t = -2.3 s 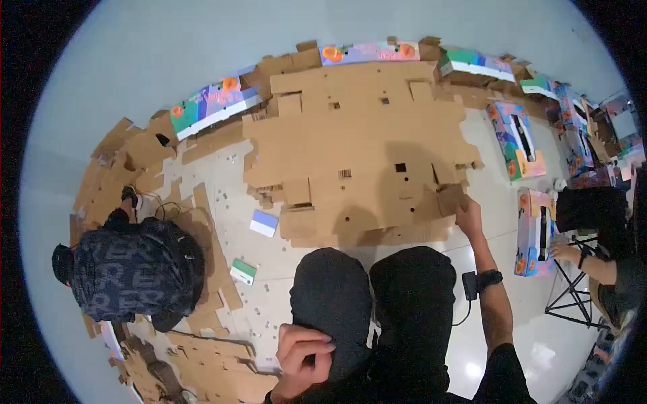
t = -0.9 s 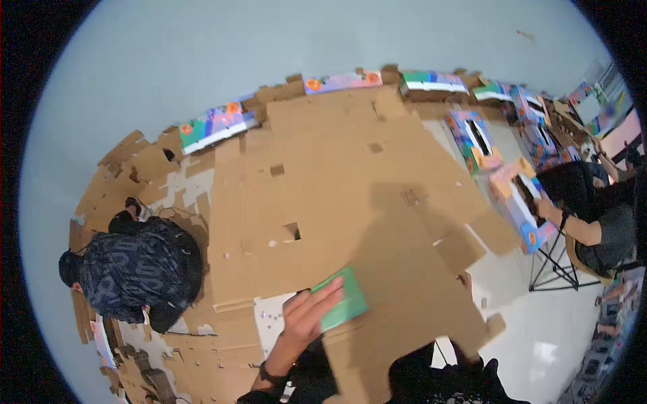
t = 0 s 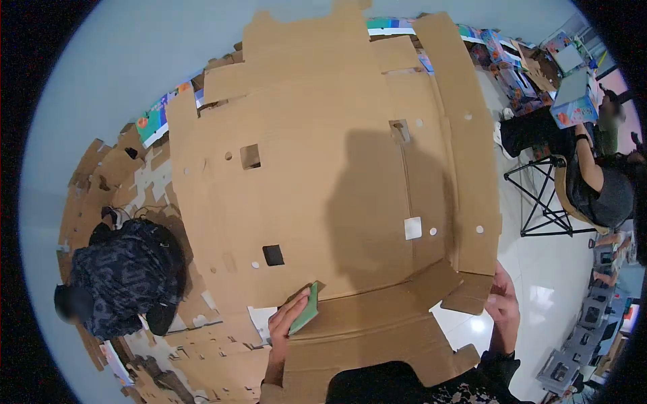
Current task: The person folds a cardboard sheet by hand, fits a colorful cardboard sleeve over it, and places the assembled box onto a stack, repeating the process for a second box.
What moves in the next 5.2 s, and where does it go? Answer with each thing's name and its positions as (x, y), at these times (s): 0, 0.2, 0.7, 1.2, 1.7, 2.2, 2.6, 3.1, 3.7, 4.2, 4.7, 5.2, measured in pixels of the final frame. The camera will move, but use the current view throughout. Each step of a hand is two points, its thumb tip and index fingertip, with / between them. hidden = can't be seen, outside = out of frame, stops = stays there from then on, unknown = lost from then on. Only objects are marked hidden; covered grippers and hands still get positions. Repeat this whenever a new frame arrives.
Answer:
colorful peach-print folding cardboard box: (329, 197) (325, 197) (336, 205) (326, 200) (312, 195) (324, 203) (321, 200) (313, 195) (302, 189) stops
left hand: (301, 311)/(305, 296) (298, 310)/(302, 294) (323, 328)/(326, 312) (219, 317)/(194, 298) (262, 342)/(204, 292) (290, 357)/(310, 321) (302, 346)/(315, 316) (310, 338)/(238, 305) (251, 309)/(260, 276) (247, 304)/(234, 269) (241, 289)/(242, 268) (250, 303)/(255, 290)
right hand: (488, 297)/(481, 253) (494, 300)/(488, 259) (492, 295)/(487, 268) (432, 300)/(459, 243) (423, 291)/(408, 263) (431, 330)/(397, 309) (408, 340)/(390, 308) (412, 306)/(452, 241) (423, 263)/(410, 225) (421, 265)/(408, 224) (415, 252)/(406, 223) (409, 245)/(403, 220)

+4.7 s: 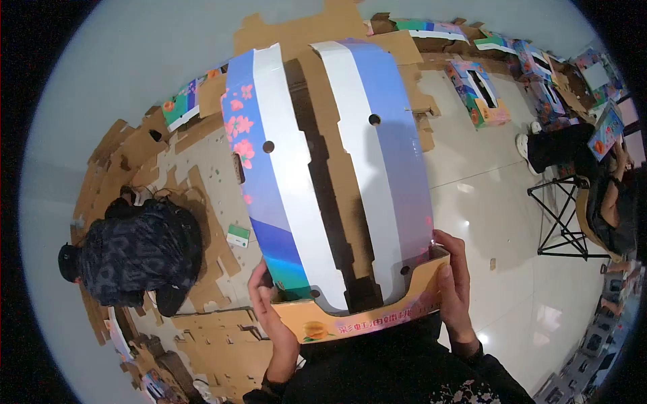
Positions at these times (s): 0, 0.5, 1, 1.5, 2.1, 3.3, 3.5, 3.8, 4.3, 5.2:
colorful peach-print folding cardboard box: (334, 187) (331, 189) (331, 189) (331, 185) (331, 185) (324, 190) (324, 192) (292, 186) (295, 243) (323, 157)
left hand: (262, 285)/(264, 263) (271, 300)/(276, 286) (263, 306)/(253, 271) (283, 286)/(270, 262) (252, 294)/(257, 269) (277, 303)/(254, 274) (280, 297)/(256, 267) (242, 302)/(180, 263) (160, 299)/(101, 212) (200, 224)/(219, 178)
right hand: (442, 264)/(436, 234) (437, 256)/(432, 230) (435, 253)/(433, 230) (434, 256)/(434, 232) (434, 256)/(433, 234) (433, 258)/(432, 234) (424, 256)/(424, 224) (442, 256)/(445, 188) (505, 302)/(527, 208) (442, 207)/(417, 157)

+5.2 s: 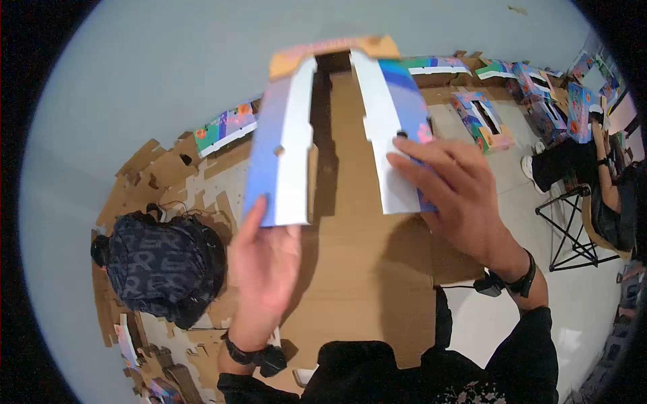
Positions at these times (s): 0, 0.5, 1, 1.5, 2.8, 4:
colorful peach-print folding cardboard box: (342, 162) (365, 187) (376, 192) (375, 191) (365, 235) (370, 227)
left hand: (256, 203)/(271, 176) (292, 286)/(276, 270) (328, 320)/(312, 292) (335, 320)/(327, 294) (317, 361)/(305, 312) (310, 323)/(309, 300)
right hand: (426, 198)/(399, 159) (422, 263)/(413, 238) (438, 302)/(453, 272) (428, 307)/(435, 282) (452, 342)/(446, 291) (446, 278)/(441, 261)

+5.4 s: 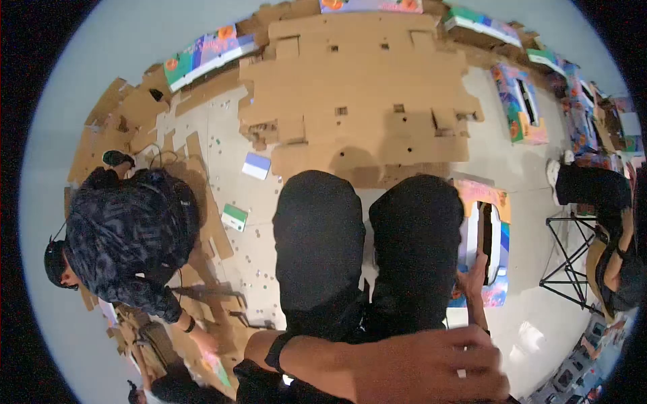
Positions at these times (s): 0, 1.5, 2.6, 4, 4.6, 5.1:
colorful peach-print folding cardboard box: (359, 111) (320, 87) outside (388, 357) (373, 248) (367, 244)
left hand: (453, 375)/(495, 352) (443, 247)/(455, 216) unknown
right hand: (452, 265)/(478, 247) (452, 144)/(457, 143) outside (493, 312)/(498, 292) (500, 383)/(522, 336) (456, 393)/(504, 343)

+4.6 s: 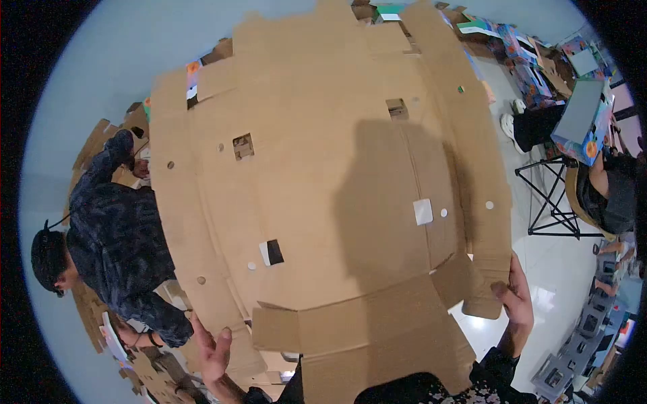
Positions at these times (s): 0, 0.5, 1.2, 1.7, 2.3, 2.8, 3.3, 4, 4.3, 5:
colorful peach-print folding cardboard box: (329, 187) (320, 181) (339, 180) (341, 178) (343, 174) (343, 172) (340, 183) (277, 140) (289, 100) (363, 127)
left hand: (227, 334)/(196, 306) (274, 365)/(221, 315) (305, 333)/(317, 316) (310, 343)/(322, 322) (285, 318)/(273, 269) (286, 292)/(264, 256) (245, 259)/(232, 217) (159, 210)/(168, 182) (273, 209)/(241, 192) (184, 296)/(173, 289)
right hand: (494, 290)/(499, 244) (448, 305)/(476, 243) (425, 301)/(407, 286) (427, 319)/(414, 295) (417, 290)/(430, 262) (449, 232)/(442, 202) (428, 144)/(417, 132) (508, 182)/(494, 160) (405, 229)/(390, 186) (458, 87)/(432, 80)

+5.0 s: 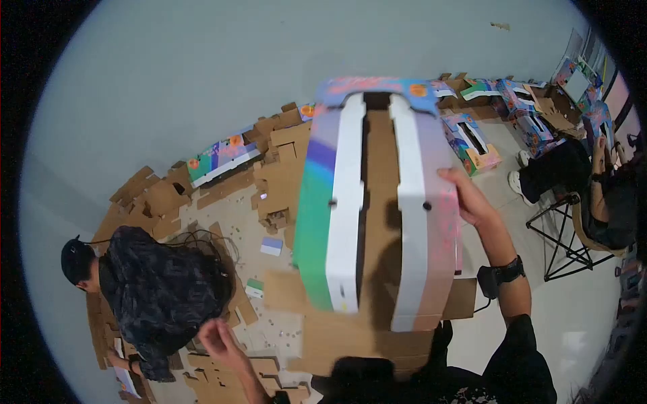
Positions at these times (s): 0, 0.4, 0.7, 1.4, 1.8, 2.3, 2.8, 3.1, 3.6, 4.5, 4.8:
colorful peach-print folding cardboard box: (376, 207) (355, 221) (354, 213) (357, 218) (355, 217) (357, 211) (357, 206) (362, 248) (363, 249) (365, 246) (365, 243)
left hand: (225, 327)/(216, 320) (355, 329)/(348, 262) (355, 331)/(362, 285) (314, 335)/(286, 314) (332, 349)/(322, 334) (329, 330)/(290, 287) (319, 310)/(305, 297) (320, 383)/(304, 334) (324, 334)/(281, 308) (308, 317)/(289, 292) (326, 317)/(304, 290)
right hand: (441, 169)/(426, 165) (409, 250)/(416, 192) (404, 311)/(391, 260) (440, 298)/(456, 267) (425, 331)/(424, 309) (418, 314)/(433, 268) (432, 283)/(432, 254) (447, 355)/(438, 305) (417, 341)/(429, 297) (414, 337)/(429, 292) (422, 324)/(458, 280)

